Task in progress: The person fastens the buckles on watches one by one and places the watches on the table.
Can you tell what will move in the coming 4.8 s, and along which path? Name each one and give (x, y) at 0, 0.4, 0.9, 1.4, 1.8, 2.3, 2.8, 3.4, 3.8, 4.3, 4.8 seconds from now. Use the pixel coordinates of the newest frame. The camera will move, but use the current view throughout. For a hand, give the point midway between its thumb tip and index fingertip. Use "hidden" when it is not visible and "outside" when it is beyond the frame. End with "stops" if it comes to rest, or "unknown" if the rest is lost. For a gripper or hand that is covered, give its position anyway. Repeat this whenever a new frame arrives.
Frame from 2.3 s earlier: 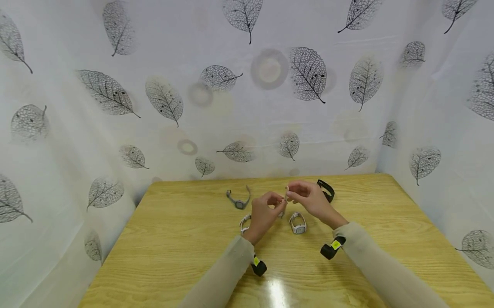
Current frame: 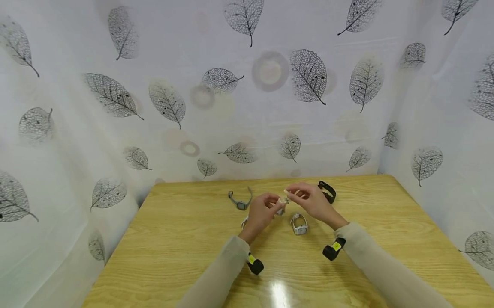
left hand: (283, 202) (283, 202) (283, 203) (282, 202) (283, 202) (282, 202) (282, 200) (282, 199) (281, 198) (278, 192) (278, 193)

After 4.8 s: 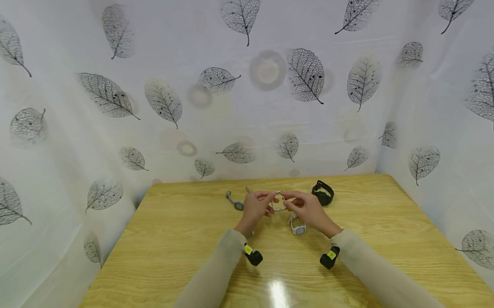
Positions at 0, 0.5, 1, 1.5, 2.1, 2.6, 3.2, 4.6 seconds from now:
left hand: (276, 193) (276, 195) (279, 201) (280, 196) (281, 195) (279, 197) (279, 197) (266, 186)
right hand: (283, 199) (285, 198) (287, 199) (285, 197) (286, 194) (285, 195) (284, 195) (280, 188)

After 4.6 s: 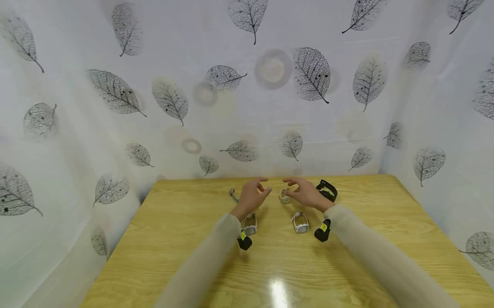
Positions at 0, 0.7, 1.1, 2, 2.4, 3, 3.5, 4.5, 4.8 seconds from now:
left hand: (270, 184) (252, 185) (243, 186) (234, 192) (236, 195) (237, 197) (237, 197) (237, 194) (238, 190)
right hand: (283, 187) (272, 187) (263, 188) (250, 192) (247, 193) (248, 195) (248, 196) (248, 191) (249, 187)

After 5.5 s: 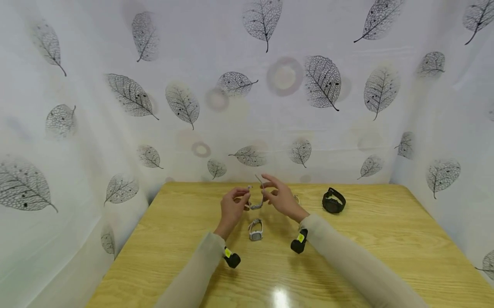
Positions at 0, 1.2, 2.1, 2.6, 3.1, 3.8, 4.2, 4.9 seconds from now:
left hand: (249, 193) (248, 189) (254, 191) (253, 191) (256, 194) (252, 193) (254, 195) (258, 198)
right hand: (261, 183) (261, 192) (260, 194) (260, 195) (259, 196) (258, 204) stops

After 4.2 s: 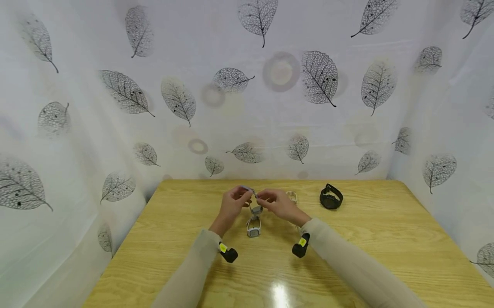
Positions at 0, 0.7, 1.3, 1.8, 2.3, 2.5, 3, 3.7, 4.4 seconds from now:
grey strap watch: (255, 204) (257, 206) (251, 195) (250, 199) (253, 201) (253, 201) (254, 202) stops
left hand: (252, 192) (256, 195) (257, 194) (255, 198) stops
right hand: (256, 200) (257, 200) (260, 188) (253, 191) (256, 189) stops

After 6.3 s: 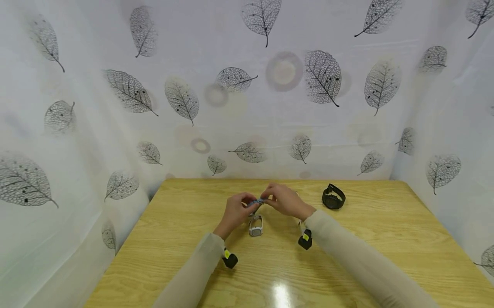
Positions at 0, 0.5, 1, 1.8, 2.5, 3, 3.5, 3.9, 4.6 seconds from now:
left hand: (258, 203) (257, 200) (258, 201) (257, 198) (257, 198) (257, 197) (258, 195) (258, 195) (252, 190)
right hand: (261, 202) (261, 196) (259, 199) (259, 196) (259, 195) stops

